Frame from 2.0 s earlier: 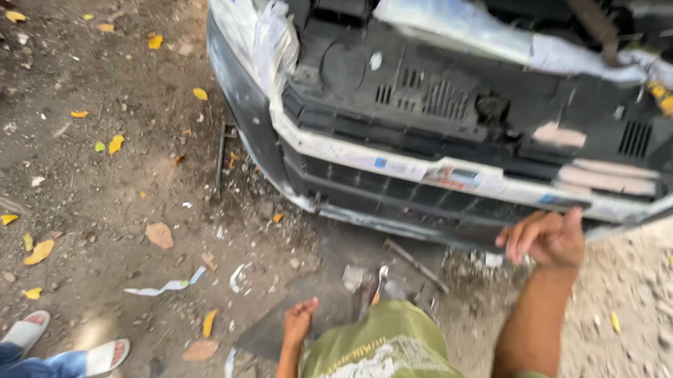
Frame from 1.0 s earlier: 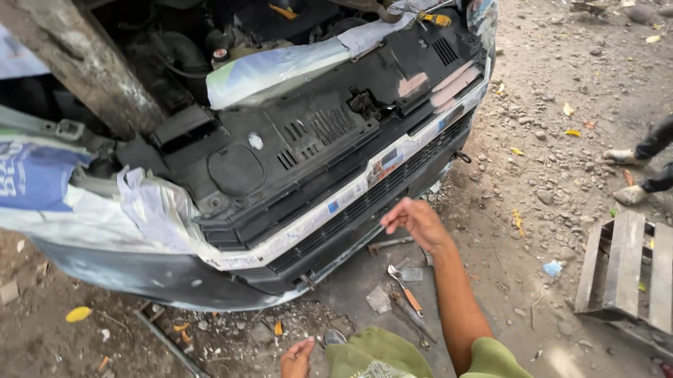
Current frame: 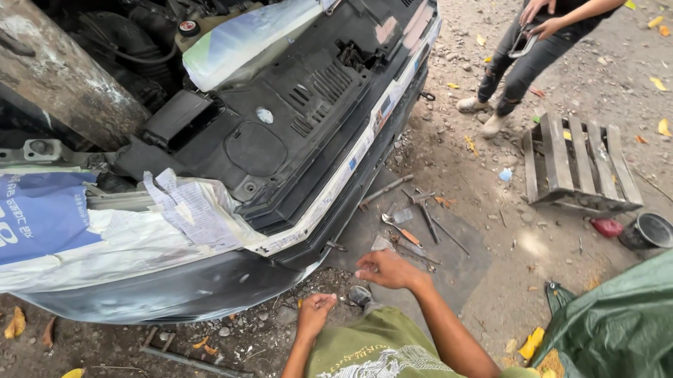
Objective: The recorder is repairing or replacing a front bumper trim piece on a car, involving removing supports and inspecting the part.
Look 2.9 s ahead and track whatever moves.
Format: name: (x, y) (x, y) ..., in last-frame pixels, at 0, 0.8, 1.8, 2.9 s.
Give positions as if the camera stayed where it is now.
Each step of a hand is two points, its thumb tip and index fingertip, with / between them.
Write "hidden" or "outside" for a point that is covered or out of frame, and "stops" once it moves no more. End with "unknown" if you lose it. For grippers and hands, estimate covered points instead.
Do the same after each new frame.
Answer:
left hand: (336, 297)/(335, 299) (345, 320)/(343, 322) (387, 297)/(382, 296) (377, 297)/(372, 300)
right hand: (357, 276)/(359, 266) (369, 317)/(371, 303) outside/(274, 373) (314, 348)/(303, 331)

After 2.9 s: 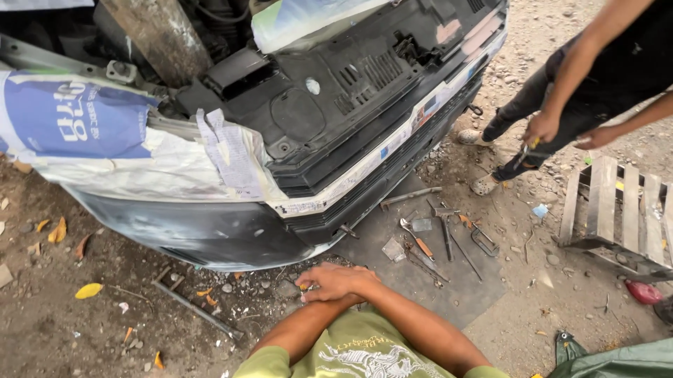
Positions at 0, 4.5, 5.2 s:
thick wooden block: (163, 40) (449, 104) (463, 221)
right hand: (305, 300)/(300, 283) (640, 185)/outside unknown

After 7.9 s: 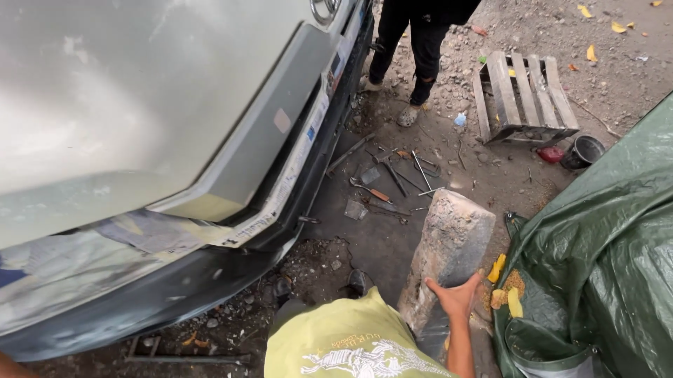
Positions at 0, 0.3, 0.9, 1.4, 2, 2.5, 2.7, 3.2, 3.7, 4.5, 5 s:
thick wooden block: (447, 257) (459, 239) (465, 239) (445, 236) (445, 236) (445, 236) (445, 236) hidden hidden hidden hidden
long silver trim piece: (276, 105) (276, 105) (276, 105) (276, 105) (276, 105) (276, 105) (276, 105) (276, 105) (276, 105) (196, 100) (168, 91)
right hand: (428, 279)/(480, 270) (433, 262)/(478, 257) (436, 261)/(478, 269) (450, 259)/(477, 263) (405, 268)/(411, 269) (407, 244)/(411, 243) (401, 233)/(404, 231) (401, 213)/(403, 211) (394, 208)/(395, 206) (370, 206)/(371, 204) (366, 203)/(368, 201)

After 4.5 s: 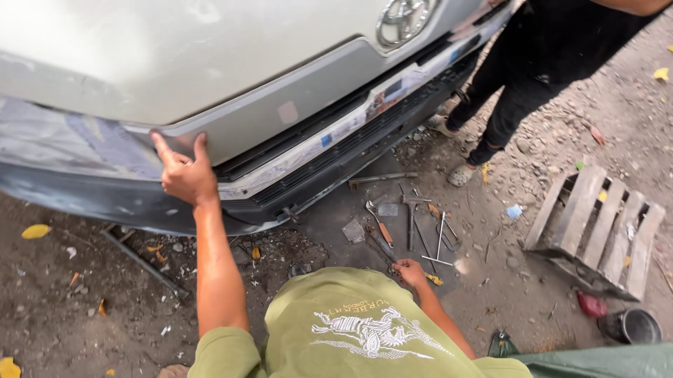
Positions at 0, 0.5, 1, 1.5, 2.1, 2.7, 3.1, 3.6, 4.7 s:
long silver trim piece: (326, 82) (306, 60) (340, 58) (327, 40) (351, 49) (361, 59) (353, 50) (377, 52) (409, 74)
left hand: (204, 134)/(149, 133) (191, 126)/(132, 126) (204, 114)/(149, 108) (196, 108)/(139, 103) (221, 108)/(170, 98) (221, 117)/(172, 106) (205, 127)/(161, 125) (220, 123)/(180, 120) (236, 134)/(208, 133)
right hand: (392, 265)/(395, 265) (393, 259)/(397, 260) (397, 219)/(396, 211) (632, 273)/(531, 204) outside/(595, 172) (508, 197)/(492, 172) (457, 213)/(460, 205) (450, 218)/(452, 207) (424, 194)/(427, 179)

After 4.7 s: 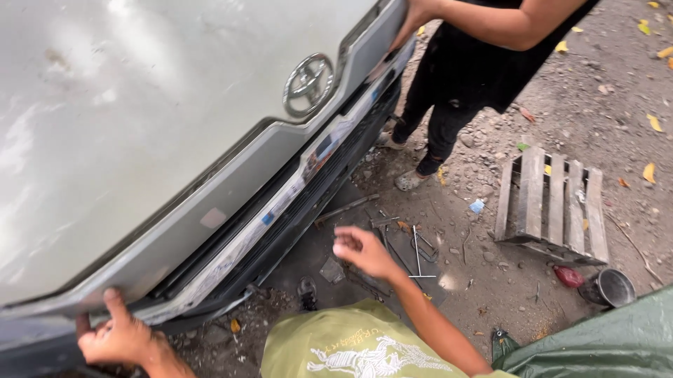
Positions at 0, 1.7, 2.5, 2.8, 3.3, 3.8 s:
long silver trim piece: (268, 152) (344, 183) (291, 196) (222, 278) (262, 331) (303, 304)
left hand: (119, 295)/(86, 309) outside outside outside outside (238, 362)/(220, 336)
right hand: (337, 250)/(336, 232) (342, 140)/(341, 151) (301, 135)/(290, 143) (225, 222)/(215, 225) (288, 294)/(269, 288) (305, 304)/(289, 294)

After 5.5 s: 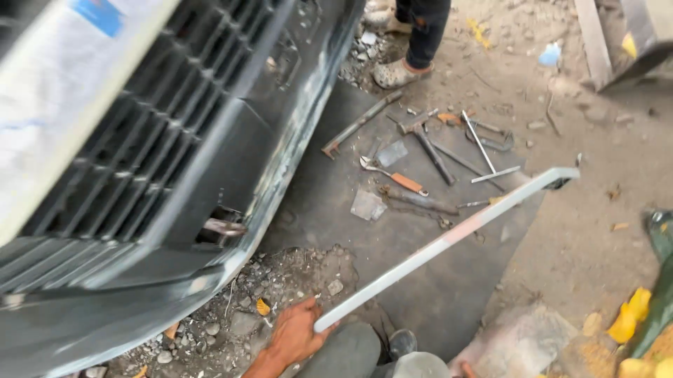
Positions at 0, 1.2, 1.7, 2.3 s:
thick wooden block: hidden (419, 271) (239, 362) (105, 290)
long silver trim piece: (447, 242) outside outside outside
left hand: (335, 331)/(320, 330) outside outside outside

